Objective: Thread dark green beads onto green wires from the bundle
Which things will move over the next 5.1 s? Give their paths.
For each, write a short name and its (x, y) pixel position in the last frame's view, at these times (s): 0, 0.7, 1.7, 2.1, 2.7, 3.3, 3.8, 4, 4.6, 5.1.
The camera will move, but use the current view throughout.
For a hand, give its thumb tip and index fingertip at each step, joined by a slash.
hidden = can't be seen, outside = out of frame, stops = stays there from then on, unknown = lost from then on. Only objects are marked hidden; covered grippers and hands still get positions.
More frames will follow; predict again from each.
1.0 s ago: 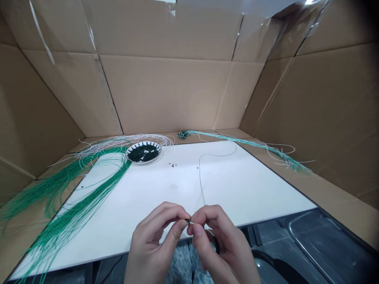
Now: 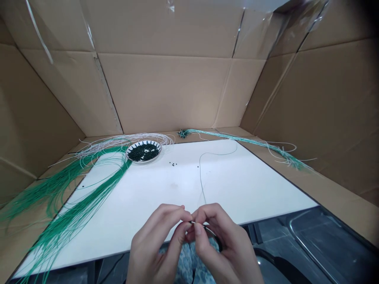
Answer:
thin pale green wire strung with beads: (205, 201) (216, 205) (240, 195) (239, 194) (240, 197) (222, 198) (214, 202) stops
left hand: (180, 221)/(194, 225) (194, 224)/(200, 235) (176, 165)/(175, 161) (177, 164)/(176, 160) (184, 176)/(182, 177) (204, 215)/(195, 214) (200, 222)/(193, 222) (201, 225)/(193, 224) (201, 227)/(192, 226) (203, 228)/(194, 226)
right hand: (195, 223)/(195, 231) (198, 226)/(198, 230) (217, 196)/(211, 202) (215, 198)/(210, 204) (211, 199)/(210, 205) (206, 223)/(211, 230) (202, 230)/(209, 242) (200, 231)/(209, 245) (201, 231)/(209, 246) (202, 230)/(209, 242)

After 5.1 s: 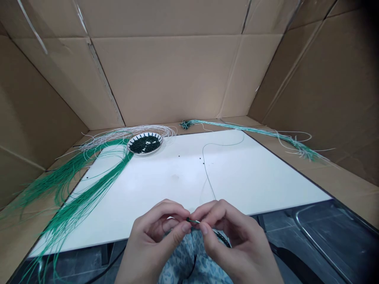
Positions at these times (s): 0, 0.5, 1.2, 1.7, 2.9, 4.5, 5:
thin pale green wire strung with beads: (214, 197) (218, 198) (219, 200) (218, 198) (219, 195) (273, 207) (251, 202)
left hand: (199, 222)/(190, 219) (197, 220)/(190, 219) (198, 223)/(193, 224) (194, 223)/(197, 228) (196, 206)/(192, 212) unknown
right hand: (198, 224)/(205, 236) (198, 225)/(201, 237) (198, 228)/(195, 235) (199, 230)/(203, 237) (193, 212)/(190, 214) (278, 195)/(277, 200) (256, 195)/(257, 201)

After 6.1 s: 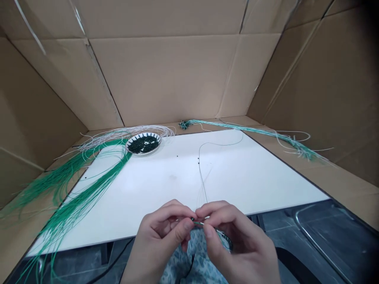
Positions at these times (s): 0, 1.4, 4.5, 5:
thin pale green wire strung with beads: (207, 200) (203, 203) (182, 185) (183, 194)
left hand: (199, 218)/(197, 218) (192, 219)/(191, 229) (158, 203)/(144, 185) (173, 211)/(155, 197)
right hand: (204, 224)/(204, 234) (200, 228)/(195, 238) (169, 207)/(171, 216) (180, 217)/(175, 227)

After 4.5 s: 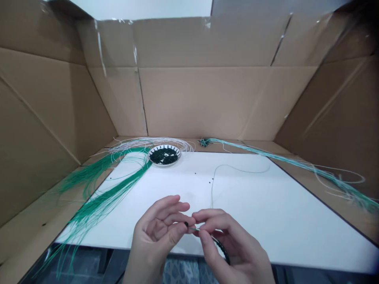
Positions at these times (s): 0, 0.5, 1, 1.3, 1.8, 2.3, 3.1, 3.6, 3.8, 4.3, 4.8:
thin pale green wire strung with beads: (212, 206) (217, 217) (218, 219) (218, 220) (220, 218) (220, 219) (225, 223) (227, 224) stops
left hand: (196, 220)/(178, 198) (210, 233)/(188, 213) (204, 232)/(186, 212) (199, 233)/(179, 196) (194, 233)/(185, 197) (191, 236)/(186, 203) (194, 236)/(208, 243) (188, 239)/(211, 253) (189, 243)/(201, 258) (195, 246)/(184, 246) (203, 244)/(209, 248)
right hand: (197, 226)/(200, 236) (208, 241)/(208, 250) (210, 245)/(207, 253) (209, 245)/(208, 252) (208, 244)/(205, 251) (207, 242)/(207, 250) (212, 249)/(217, 256) (213, 253)/(220, 266) (213, 259)/(218, 271) (212, 261)/(219, 272) (214, 251)/(215, 259)

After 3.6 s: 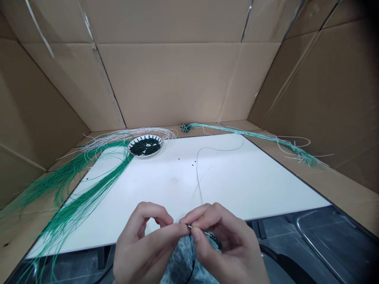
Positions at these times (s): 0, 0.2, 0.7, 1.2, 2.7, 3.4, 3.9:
thin pale green wire strung with beads: (202, 201) (203, 203) (205, 203) (204, 202) (218, 189) (216, 187) (205, 193)
left hand: (168, 223)/(188, 230) (171, 226)/(180, 237) (175, 228)/(163, 231) (182, 224)/(187, 226) (151, 147)/(148, 143) (192, 202)/(196, 202) (195, 213)/(188, 203)
right hand: (190, 230)/(194, 240) (190, 235)/(192, 245) (190, 237)/(192, 246) (191, 227)/(191, 235) (199, 190)/(193, 195) (204, 198)/(203, 205) (202, 220)/(201, 230)

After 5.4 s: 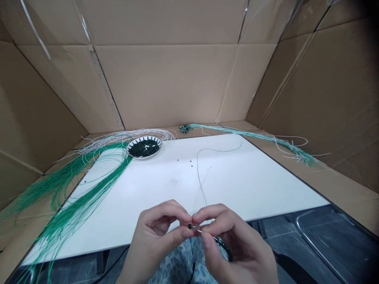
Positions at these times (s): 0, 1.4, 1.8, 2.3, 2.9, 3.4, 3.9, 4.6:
thin pale green wire strung with beads: (206, 203) (209, 202) (215, 206) (216, 200) (227, 205) (228, 207) (226, 207) (221, 195)
left hand: (195, 228)/(189, 222) (198, 228)/(202, 229) (197, 224)/(204, 230) (196, 218)/(197, 232) (183, 158)/(181, 154) (194, 160)/(193, 157) (196, 165)/(194, 162) (214, 180)/(208, 192)
right hand: (200, 228)/(201, 244) (204, 231)/(206, 243) (200, 231)/(199, 234) (201, 222)/(200, 225) (232, 203)/(234, 212) (235, 208)/(237, 216) (233, 206)/(235, 215) (224, 195)/(219, 202)

